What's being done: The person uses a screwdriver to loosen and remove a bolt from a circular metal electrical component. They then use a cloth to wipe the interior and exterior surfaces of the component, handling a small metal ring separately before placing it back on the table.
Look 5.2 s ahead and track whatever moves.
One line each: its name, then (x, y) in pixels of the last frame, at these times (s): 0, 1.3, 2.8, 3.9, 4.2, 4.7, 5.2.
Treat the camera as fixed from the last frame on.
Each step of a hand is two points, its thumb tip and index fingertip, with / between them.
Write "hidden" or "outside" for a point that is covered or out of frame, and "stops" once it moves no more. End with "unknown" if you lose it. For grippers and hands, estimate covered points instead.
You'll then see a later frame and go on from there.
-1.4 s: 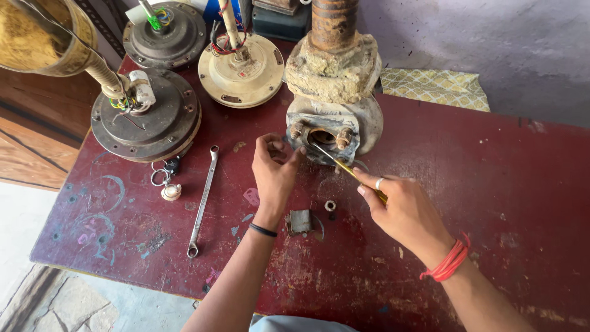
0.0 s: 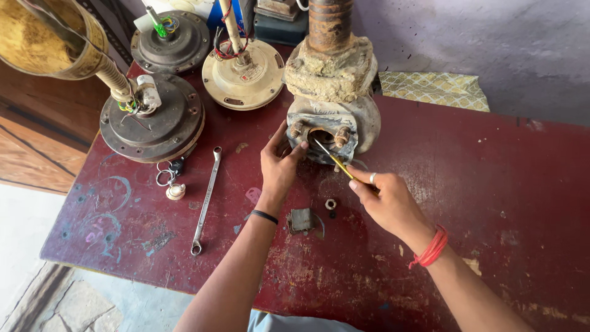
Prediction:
yellow-handled screwdriver: (353, 177) (376, 210) (411, 225) stops
strip of emery cloth: (301, 220) (321, 223) (329, 173) (335, 164) (339, 163) (340, 160) (348, 170)
left hand: (307, 143)/(290, 120) (323, 227)/(320, 218) (324, 156)/(340, 166) (330, 164)/(329, 171) (332, 164)/(330, 170) (334, 160)/(331, 165) (344, 158)/(354, 170)
right hand: (356, 185)/(350, 168) (361, 229)/(367, 209) (335, 159)/(332, 164) (341, 150)/(333, 159) (348, 157)/(339, 156) (352, 159)/(338, 159) (359, 161)/(356, 173)

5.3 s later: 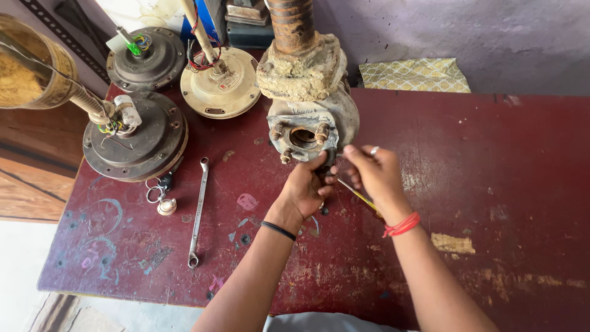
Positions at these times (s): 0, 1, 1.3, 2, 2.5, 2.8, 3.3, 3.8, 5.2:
left hand: (321, 155)/(332, 160) (316, 156)/(325, 171) (328, 161)/(325, 166) (316, 157)/(321, 170) (323, 154)/(330, 165) (319, 159)/(328, 169) stops
right hand: (350, 153)/(348, 161) (383, 148)/(384, 153) (383, 148)/(386, 156) stops

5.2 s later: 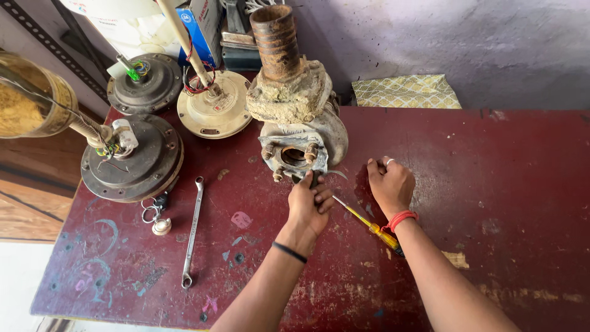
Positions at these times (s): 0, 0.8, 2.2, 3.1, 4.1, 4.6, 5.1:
left hand: (309, 173)/(318, 179) (309, 175)/(317, 180) (300, 177)/(314, 176) (274, 172)/(294, 177) (295, 190)/(307, 175) (297, 183)/(308, 187) (310, 171)/(320, 179)
right hand: (373, 159)/(376, 171) (374, 160)/(376, 170) (316, 174)/(318, 184) (322, 186)/(313, 186) (311, 174)/(321, 185) (309, 174)/(309, 184) (313, 174)/(310, 179)

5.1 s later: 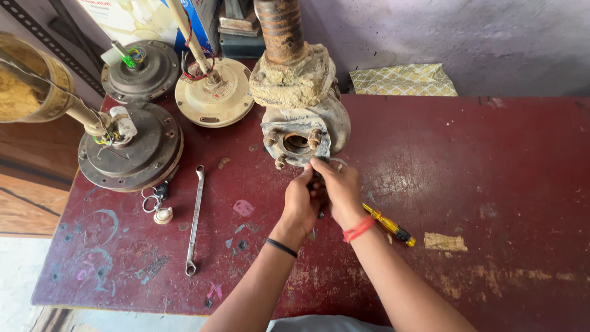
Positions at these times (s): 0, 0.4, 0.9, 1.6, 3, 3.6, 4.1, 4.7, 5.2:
strip of emery cloth: (316, 180) (319, 169) (315, 174) (311, 182) (305, 173) (313, 170) (309, 173) (311, 169) (314, 169)
left hand: (313, 160)/(323, 168) (322, 162)/(321, 170) (304, 154)/(317, 159) (306, 176)/(314, 173) (304, 168)/(302, 175) (308, 161)/(315, 173) (303, 158)/(318, 169) (304, 154)/(317, 164) (307, 155)/(313, 169)
right hand: (316, 163)/(313, 168) (326, 166)/(317, 165) (311, 155)/(303, 160) (314, 174)/(317, 172) (318, 163)/(315, 171) (321, 156)/(315, 160) (314, 158)/(315, 169) (314, 158)/(312, 171) (319, 154)/(315, 165)

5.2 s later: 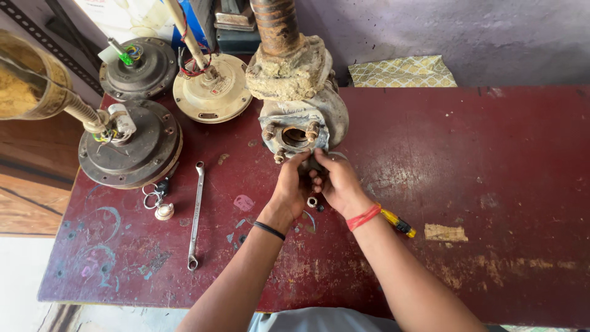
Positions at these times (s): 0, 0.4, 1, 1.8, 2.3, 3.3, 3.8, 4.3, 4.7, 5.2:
yellow-handled screwdriver: (382, 212) (382, 212) (382, 212) (369, 200) (393, 187) (387, 197) (360, 218) stops
strip of emery cloth: (313, 164) (311, 168) (311, 168) (252, 202) stops
small metal hex nut: (312, 201) (312, 201) (312, 201) (312, 201) (311, 192) (327, 182) stops
left hand: (305, 150)/(312, 163) (307, 150)/(311, 166) (307, 154)/(318, 165) (261, 203)/(251, 184) (313, 198)/(313, 182) (331, 186)/(326, 173) (327, 187)/(326, 174) stops
right hand: (317, 148)/(313, 159) (317, 148)/(315, 160) (319, 152)/(318, 165) (376, 204)/(388, 190) (410, 200)/(416, 191) (348, 184)/(348, 181) (335, 191)/(340, 191) stops

